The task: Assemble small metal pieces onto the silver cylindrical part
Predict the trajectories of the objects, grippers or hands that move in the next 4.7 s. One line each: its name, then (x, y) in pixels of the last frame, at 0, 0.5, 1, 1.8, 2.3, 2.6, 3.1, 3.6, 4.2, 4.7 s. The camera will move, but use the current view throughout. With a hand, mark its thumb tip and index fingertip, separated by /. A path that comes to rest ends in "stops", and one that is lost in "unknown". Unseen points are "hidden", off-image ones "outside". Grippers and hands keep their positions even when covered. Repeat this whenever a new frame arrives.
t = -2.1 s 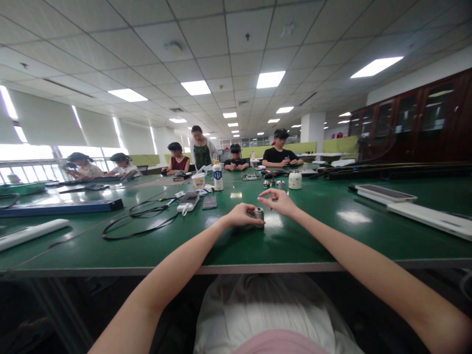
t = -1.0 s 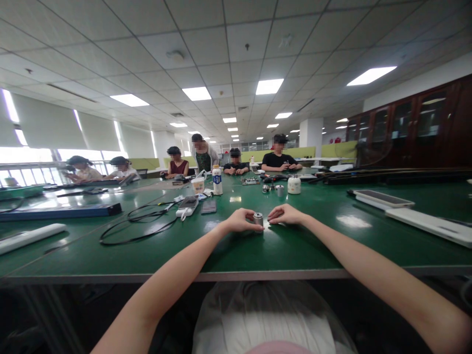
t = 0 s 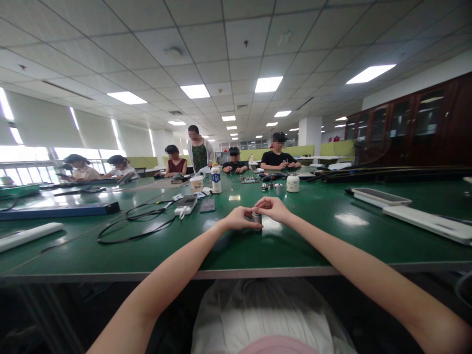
right hand: (253, 211)/(256, 208) (257, 208)/(258, 201) (264, 220)/(263, 215) (254, 211)/(255, 206) (257, 200)/(259, 200) (255, 210)/(257, 202) (268, 222)/(264, 213) (256, 211)/(254, 204) (256, 208)/(255, 201) (270, 223)/(266, 215)

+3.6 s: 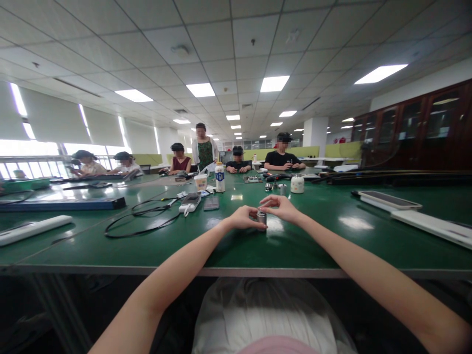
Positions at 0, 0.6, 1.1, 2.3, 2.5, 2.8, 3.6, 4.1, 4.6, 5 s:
right hand: (260, 211)/(259, 204) (261, 208)/(260, 201) (274, 223)/(270, 215) (261, 207)/(262, 200) (259, 213)/(259, 204) (266, 207)/(268, 200) (268, 206)/(268, 200) (261, 212)/(261, 206) (260, 213)/(260, 205) (269, 218)/(268, 211)

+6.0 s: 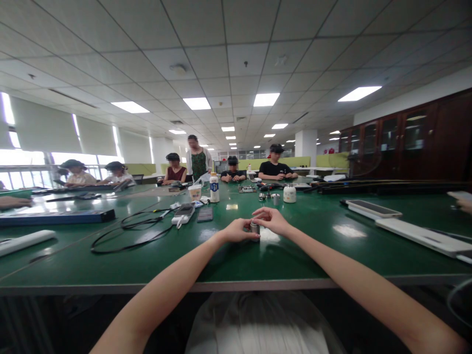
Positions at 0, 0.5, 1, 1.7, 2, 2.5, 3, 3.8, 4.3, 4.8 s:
right hand: (254, 222)/(253, 215) (254, 222)/(253, 213) (265, 234)/(260, 226) (256, 220)/(256, 213) (253, 222)/(254, 216) (254, 221)/(254, 214) (261, 222)/(262, 217) (263, 228)/(261, 221) (254, 221)/(254, 215) (254, 221)/(251, 215)

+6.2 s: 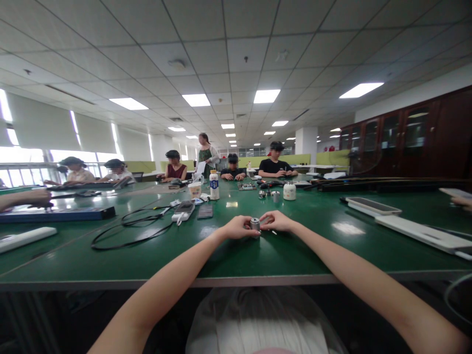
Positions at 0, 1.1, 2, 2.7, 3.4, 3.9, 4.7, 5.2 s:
right hand: (261, 230)/(259, 222) (254, 217)/(255, 213) (262, 206)/(268, 218) (254, 215)/(251, 219) (258, 215)/(258, 216) (262, 230)/(258, 224) (253, 217)/(253, 214) (256, 212)/(256, 207)

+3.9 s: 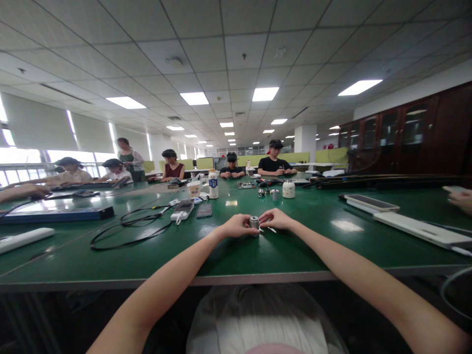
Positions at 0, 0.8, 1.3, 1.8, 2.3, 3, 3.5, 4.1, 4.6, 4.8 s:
right hand: (261, 228)/(257, 222) (252, 215)/(252, 212) (254, 210)/(255, 205) (257, 213)/(258, 207) (261, 226)/(260, 219) (252, 216)/(253, 212) (256, 208)/(257, 204) (253, 213)/(254, 207) (262, 225)/(261, 219) (261, 226)/(261, 220)

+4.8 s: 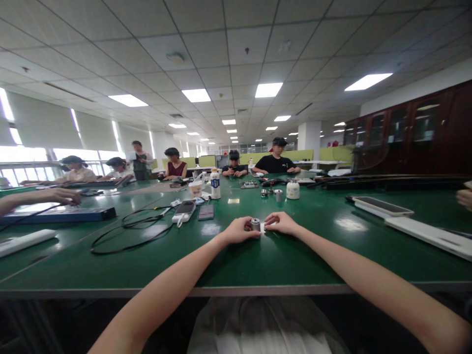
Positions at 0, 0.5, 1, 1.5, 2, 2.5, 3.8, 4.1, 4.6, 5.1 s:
silver cylindrical part: (256, 225) (253, 220) (250, 211) (249, 209) (248, 205) (248, 206) (249, 213) (251, 219) (257, 229) (258, 230)
left hand: (261, 235)/(258, 226) (258, 226)/(256, 221) (256, 219)/(253, 215) (254, 214)/(254, 209) (227, 206)/(222, 204) (227, 207)/(218, 206) (257, 217)/(256, 212) (261, 225)/(260, 220) (265, 240)/(263, 233) (266, 241)/(263, 233)
right hand: (265, 230)/(265, 223) (254, 212)/(256, 211) (252, 202)/(253, 205) (250, 203)/(253, 205) (249, 203)/(251, 204) (249, 204)/(252, 206) (248, 207)/(254, 208) (251, 212)/(256, 213) (254, 225)/(255, 222) (260, 218)/(264, 214)

